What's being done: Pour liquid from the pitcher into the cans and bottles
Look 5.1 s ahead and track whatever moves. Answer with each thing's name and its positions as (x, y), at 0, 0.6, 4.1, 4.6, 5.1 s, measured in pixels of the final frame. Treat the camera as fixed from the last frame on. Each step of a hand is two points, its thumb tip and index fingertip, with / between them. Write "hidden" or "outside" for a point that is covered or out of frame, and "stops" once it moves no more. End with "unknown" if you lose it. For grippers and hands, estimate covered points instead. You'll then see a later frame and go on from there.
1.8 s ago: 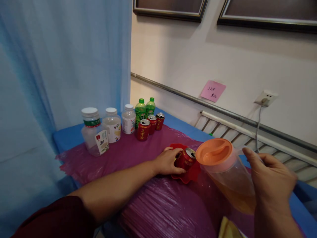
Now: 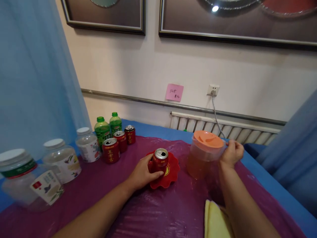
red drink can: (159, 162) (160, 158) (245, 162) stops
red drink can: (111, 151) (111, 151) (125, 151) (164, 160) (163, 159)
right hand: (232, 137)/(235, 140) (159, 165)/(167, 146) (124, 161)/(127, 142) (164, 163)/(169, 144) (156, 166)/(171, 144)

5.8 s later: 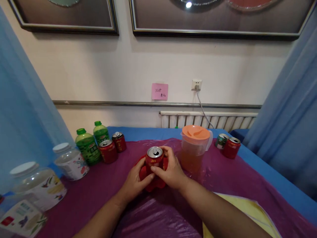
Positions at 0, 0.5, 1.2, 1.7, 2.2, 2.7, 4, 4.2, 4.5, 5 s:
clear pitcher with orange lid: (194, 149) (194, 149) (194, 149) (193, 149) (191, 153) (190, 158) (188, 164) stops
red drink can: (155, 161) (152, 164) (151, 161) (150, 162) (153, 165) (154, 166) (156, 170) stops
left hand: (155, 173)/(154, 157) (154, 174)/(153, 159) (155, 170)/(152, 158) (155, 171)/(152, 158) (156, 175)/(149, 160) (157, 178)/(152, 163) (159, 184)/(153, 166) stops
right hand: (152, 169)/(159, 150) (151, 173)/(155, 147) (213, 134)/(207, 139) (210, 133)/(209, 143) (200, 129)/(203, 139) (194, 133)/(200, 141) (189, 138)/(197, 144) stops

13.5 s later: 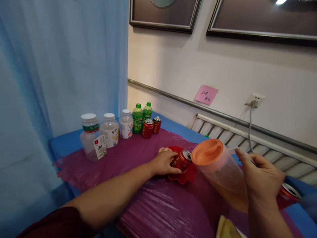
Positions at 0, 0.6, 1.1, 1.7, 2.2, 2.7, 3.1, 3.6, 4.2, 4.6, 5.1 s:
right hand: (238, 149)/(241, 160) (237, 148)/(241, 160) (237, 149)/(241, 160) (236, 149)/(240, 161) (233, 147)/(235, 159) stops

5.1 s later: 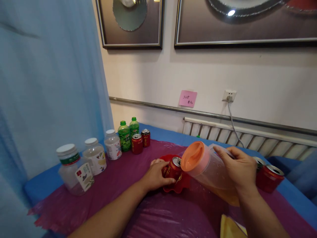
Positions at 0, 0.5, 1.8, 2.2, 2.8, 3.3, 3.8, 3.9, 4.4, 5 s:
clear pitcher with orange lid: (210, 170) (210, 170) (209, 172) (209, 172) (208, 172) (213, 162) (222, 162) stops
red drink can: (173, 169) (174, 169) (174, 169) (174, 170) (174, 169) (172, 163) (169, 159) (169, 158) (175, 163) (184, 160)
left hand: (176, 183)/(173, 168) (176, 184)/(173, 167) (176, 183)/(174, 168) (176, 184)/(174, 168) (176, 183)/(173, 167) (173, 174)/(171, 161) (172, 165)/(168, 155) (172, 164)/(167, 155) (177, 172)/(173, 157) (173, 167)/(173, 153)
right hand: (215, 147)/(221, 157) (215, 147)/(221, 157) (215, 148)/(221, 158) (214, 148)/(221, 158) (214, 148)/(221, 159) (240, 147)/(235, 159) (254, 147)/(252, 154) (262, 146)/(264, 151) (171, 170)/(181, 149) (175, 167)/(186, 148)

